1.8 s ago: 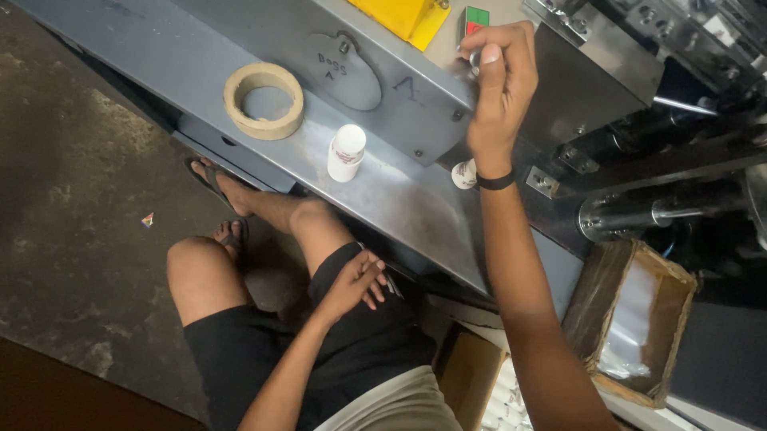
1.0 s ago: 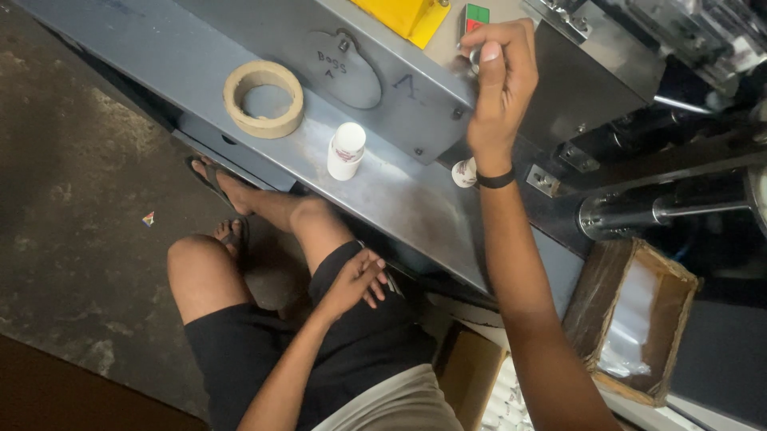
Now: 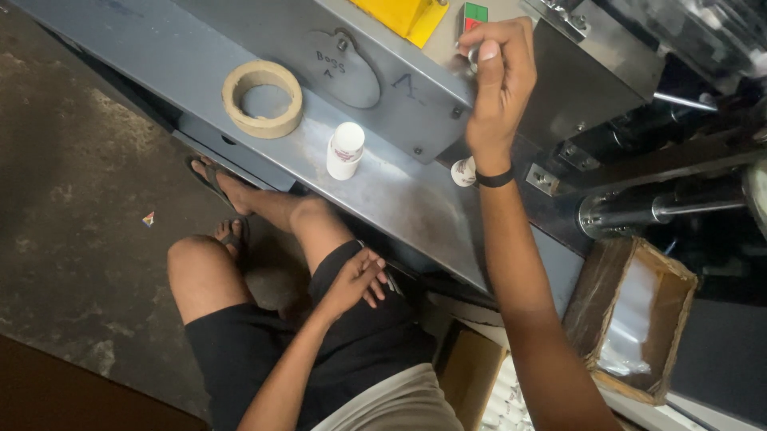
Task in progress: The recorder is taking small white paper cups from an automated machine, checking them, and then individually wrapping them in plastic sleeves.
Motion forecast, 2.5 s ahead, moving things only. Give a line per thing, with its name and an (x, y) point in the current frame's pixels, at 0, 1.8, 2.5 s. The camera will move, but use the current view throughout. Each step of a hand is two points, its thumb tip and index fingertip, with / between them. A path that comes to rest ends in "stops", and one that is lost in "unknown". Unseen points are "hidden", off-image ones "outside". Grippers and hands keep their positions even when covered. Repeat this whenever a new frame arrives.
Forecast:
left hand: (379, 262)/(382, 266) (431, 370)/(417, 355) (360, 253)/(353, 257)
right hand: (489, 45)/(467, 45) (550, 26)/(524, 26) (531, 53)/(506, 51)

